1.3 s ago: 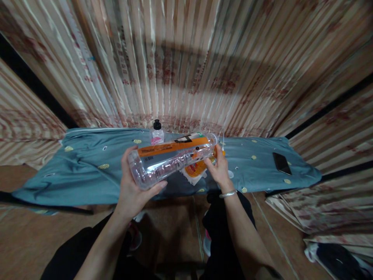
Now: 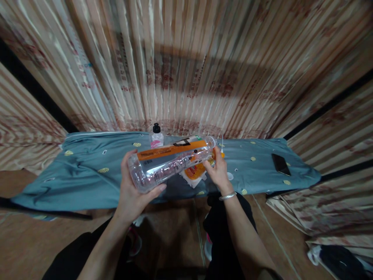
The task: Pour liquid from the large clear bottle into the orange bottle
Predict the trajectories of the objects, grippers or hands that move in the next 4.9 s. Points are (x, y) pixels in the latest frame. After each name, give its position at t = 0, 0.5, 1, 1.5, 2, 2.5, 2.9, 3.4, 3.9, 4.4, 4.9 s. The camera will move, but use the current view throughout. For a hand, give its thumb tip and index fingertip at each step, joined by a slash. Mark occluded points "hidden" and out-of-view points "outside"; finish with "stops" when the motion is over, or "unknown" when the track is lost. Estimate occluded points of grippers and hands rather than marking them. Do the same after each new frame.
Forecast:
right hand: (201, 159)/(209, 144) (200, 158)/(208, 143) (199, 152)/(208, 145) (197, 154)/(205, 145) (194, 153)/(204, 146) (196, 153)/(204, 147) (196, 154)/(205, 146) (197, 154)/(206, 145) (198, 153)/(206, 144) (199, 154)/(204, 145) (199, 157)/(204, 145)

